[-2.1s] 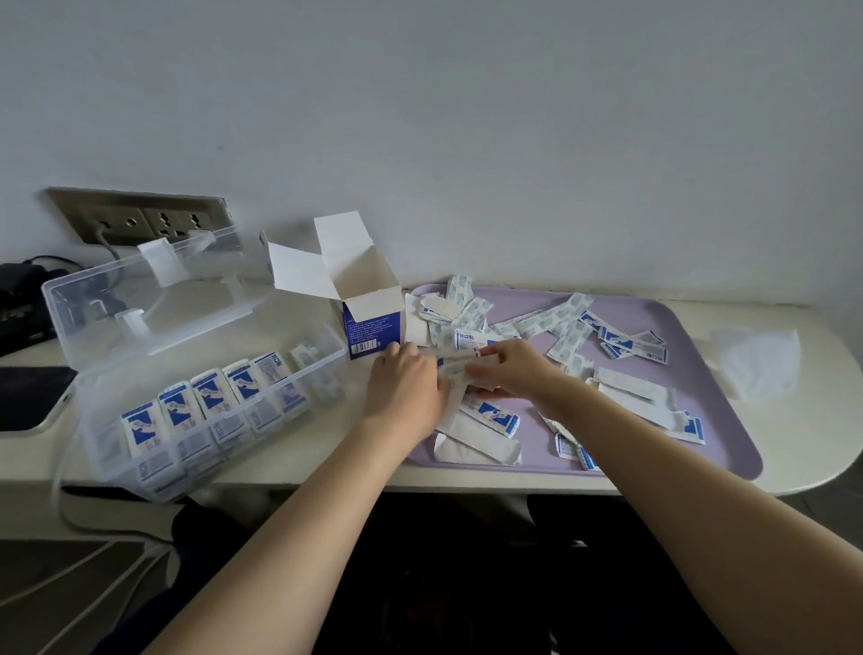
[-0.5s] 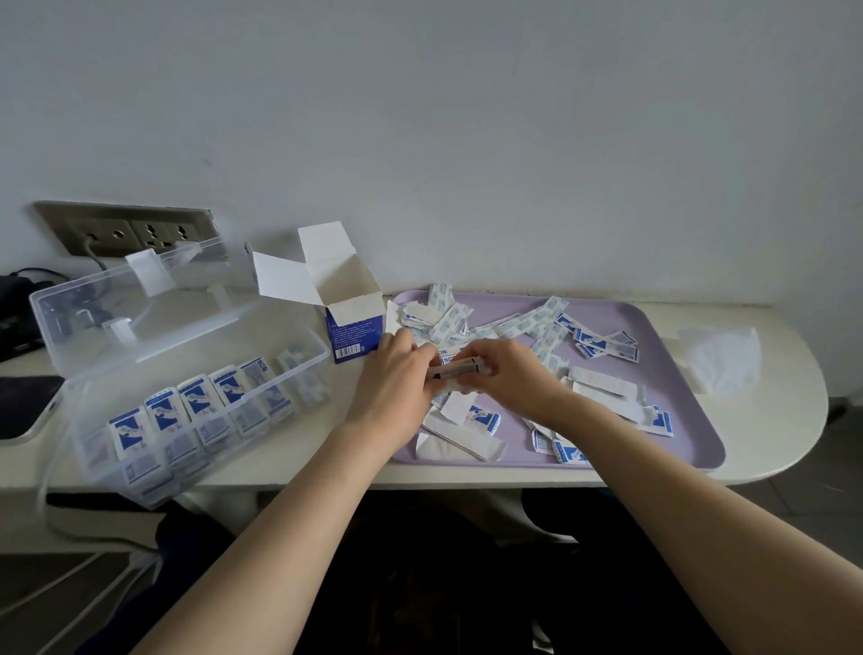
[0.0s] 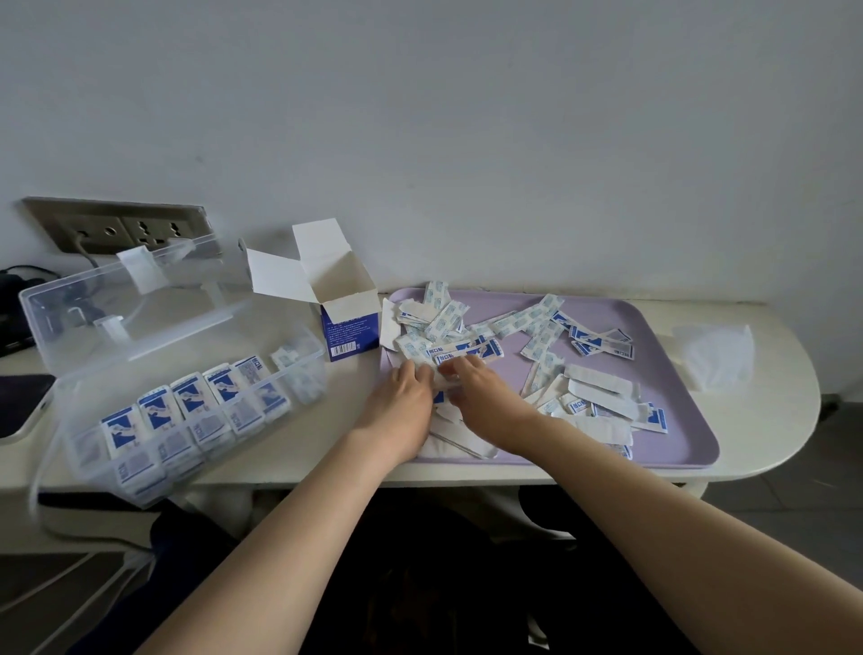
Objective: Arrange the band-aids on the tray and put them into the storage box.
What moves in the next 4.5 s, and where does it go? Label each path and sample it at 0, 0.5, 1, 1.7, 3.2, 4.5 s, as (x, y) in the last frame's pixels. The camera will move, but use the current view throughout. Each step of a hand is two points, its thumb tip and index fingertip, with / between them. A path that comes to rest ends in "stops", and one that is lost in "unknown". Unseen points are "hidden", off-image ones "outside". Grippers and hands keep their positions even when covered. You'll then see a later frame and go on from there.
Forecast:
stack of blue and white band-aids: (442, 384) (434, 381) (409, 393) (270, 395) (255, 376) (255, 378)
left hand: (424, 393)/(428, 370) (416, 386)/(421, 366) (386, 389)/(400, 370) (245, 376)/(246, 361) (87, 415)/(88, 383) (283, 435)/(283, 398)
right hand: (453, 390)/(440, 367) (443, 381)/(437, 381) (427, 391)/(419, 391) (256, 386)/(281, 387) (275, 365)/(279, 360) (365, 367)/(355, 357)

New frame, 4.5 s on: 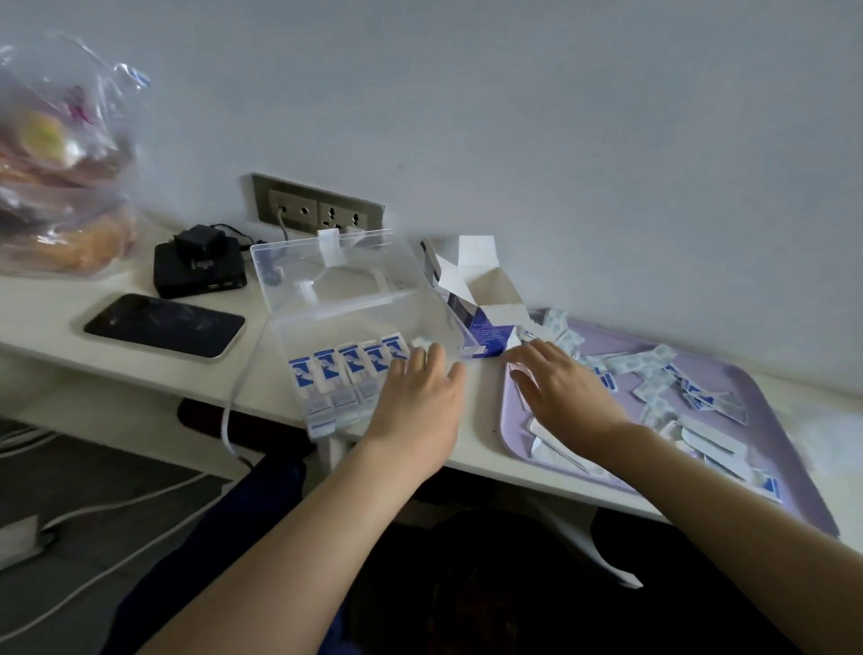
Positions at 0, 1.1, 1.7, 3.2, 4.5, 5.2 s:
small stack of wrapped band-aids: hidden (585, 378) (575, 385) (594, 407) (583, 416) (570, 423)
left hand: (441, 410)/(445, 378) (561, 403)/(559, 376) (584, 420)/(549, 382) (589, 420)/(594, 374) (557, 418)/(559, 397) (563, 421)/(557, 398)
right hand: (516, 369)/(505, 358) (581, 390)/(586, 346) (575, 392)/(583, 385) (593, 408)/(592, 412) (593, 420)/(588, 394) (586, 423)/(566, 408)

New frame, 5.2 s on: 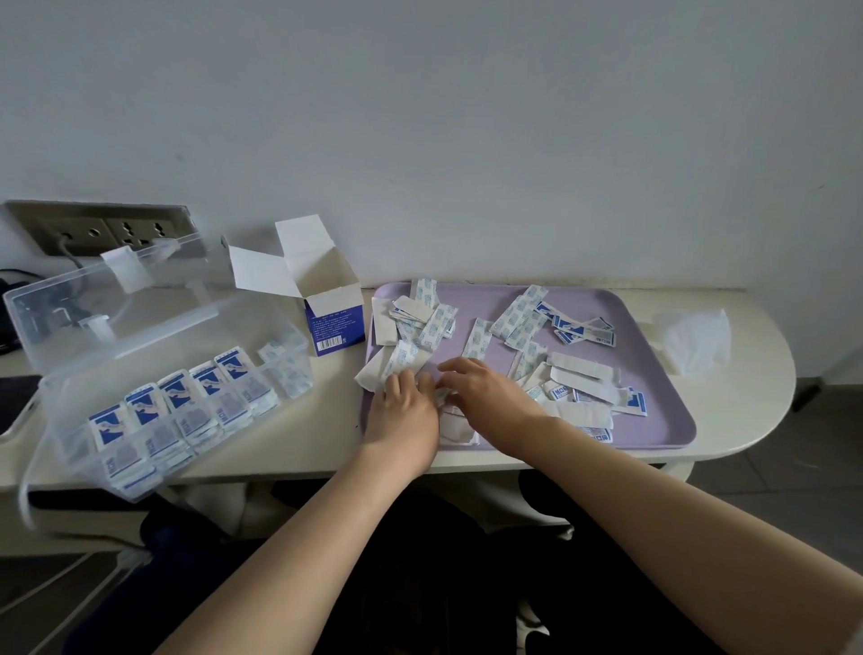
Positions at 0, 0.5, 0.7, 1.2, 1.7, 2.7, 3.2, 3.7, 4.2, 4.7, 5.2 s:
small stack of wrapped band-aids: (440, 393) (415, 361) (401, 365) (326, 383) (263, 324) (263, 373) (272, 387) (278, 371) stops
clear plastic storage box: (174, 393) (174, 393) (174, 393) (174, 393) (171, 374) (145, 389) (155, 390) (155, 390) (152, 388) (166, 391) (166, 391)
left hand: (428, 394)/(423, 371) (389, 371)/(399, 344) (367, 360)/(385, 348) (311, 381)/(294, 405) (207, 399)/(220, 380) (132, 410)/(157, 392) (137, 409)/(159, 391) (138, 408)/(158, 386) (131, 407)/(169, 393) (253, 381)/(262, 350) (396, 390)/(378, 363)
right hand: (453, 389)/(434, 378) (442, 372)/(409, 346) (408, 367)/(396, 339) (354, 373)/(336, 374) (263, 314)/(254, 323) (240, 374)/(239, 378) (263, 405)/(243, 398) (245, 361)/(239, 386) (200, 363)/(223, 358) (367, 365)/(358, 351) (460, 385)/(467, 354)

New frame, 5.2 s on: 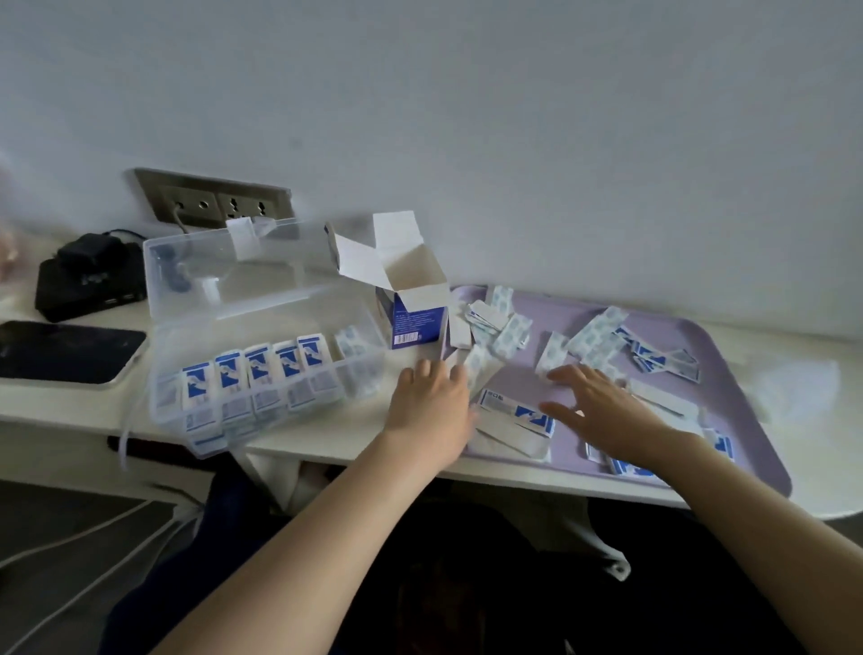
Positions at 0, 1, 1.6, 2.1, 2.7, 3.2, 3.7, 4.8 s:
bunch of white and patterned band-aids: (512, 425) (504, 428) (506, 434) (503, 435) (502, 438) (507, 413) (502, 403) (466, 415)
left hand: (475, 396)/(458, 365) (464, 366)/(458, 354) (479, 417)/(479, 424) (496, 425)/(497, 398) (480, 429)/(482, 425) (475, 405)/(483, 387) (480, 402)/(487, 392) (436, 402)/(456, 393)
right hand: (537, 400)/(544, 369) (500, 430)/(506, 410) (544, 423)/(554, 400) (502, 441)/(507, 401) (513, 438)/(509, 422) (524, 415)/(524, 382) (525, 415)/(503, 380) (501, 428)/(468, 415)

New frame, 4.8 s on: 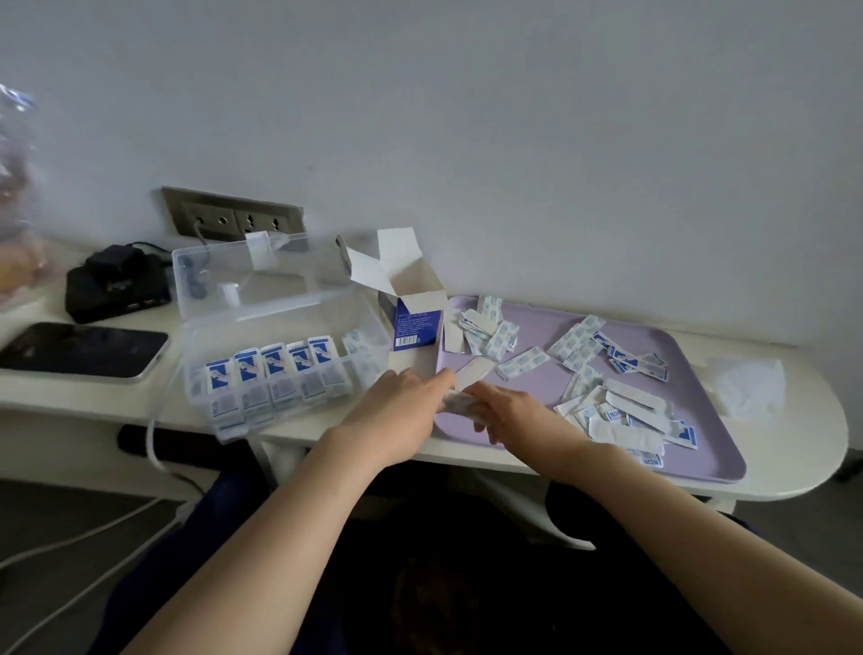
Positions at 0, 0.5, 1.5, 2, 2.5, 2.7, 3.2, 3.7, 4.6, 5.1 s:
bunch of white and patterned band-aids: (460, 402) (378, 372) (216, 372) (231, 392) (221, 385) stops
bunch of pale patterned band-aids: (487, 331) (487, 331) (487, 331) (487, 331) (487, 331) (487, 331) (482, 332) (476, 328) (488, 351) (476, 344)
left hand: (433, 390)/(450, 383) (324, 357)/(353, 362) (196, 359)/(193, 330) (196, 357)/(193, 336) (304, 382)/(308, 354) (390, 392)/(401, 369) (458, 384)/(456, 365) (460, 384)/(459, 362) (477, 361)/(476, 372) (462, 321)/(490, 342)
right hand: (490, 414)/(461, 404) (389, 363)/(386, 369) (221, 373)/(248, 376) (222, 368)/(253, 375) (335, 377)/(338, 357) (446, 366)/(447, 355) (471, 353)/(496, 321) (497, 324)/(491, 329) (508, 336)/(515, 333) (494, 358)/(483, 338)

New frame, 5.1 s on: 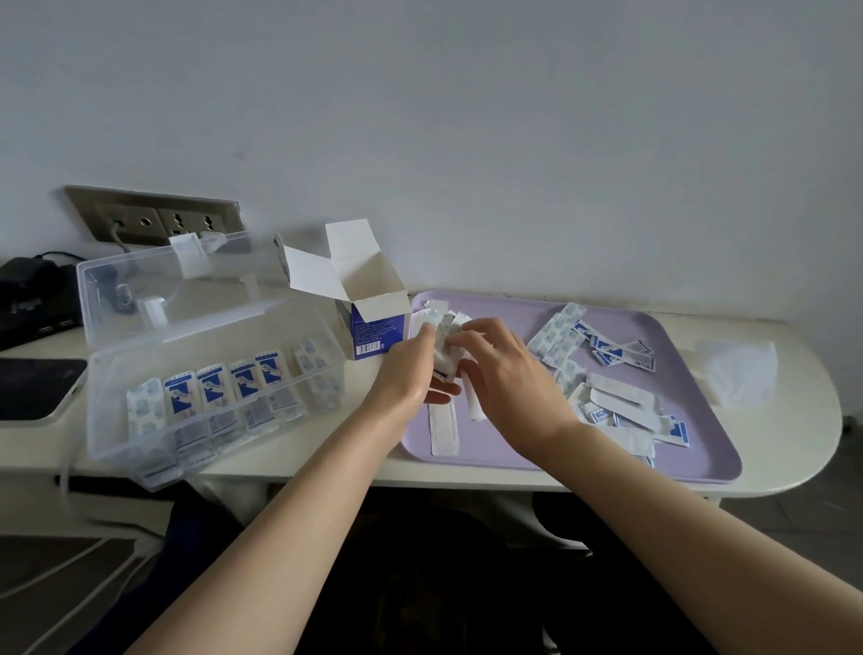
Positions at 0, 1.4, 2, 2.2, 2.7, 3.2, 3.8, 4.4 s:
bunch of pale patterned band-aids: (445, 351) (474, 368) (467, 384) (472, 384) (463, 404) (457, 396) (405, 382) (196, 367)
left hand: (428, 326)/(461, 348) (454, 371)/(440, 372) (445, 371)/(454, 359) (463, 376)/(465, 362) (434, 399)/(444, 381) (432, 400)/(447, 373) (356, 379)/(374, 365) (162, 364)/(158, 356)
right hand: (466, 366)/(452, 345) (493, 337)/(489, 325) (475, 374)/(466, 355) (483, 377)/(452, 321) (487, 404)/(468, 380) (471, 390)/(467, 387) (436, 388)/(411, 374) (179, 370)/(210, 374)

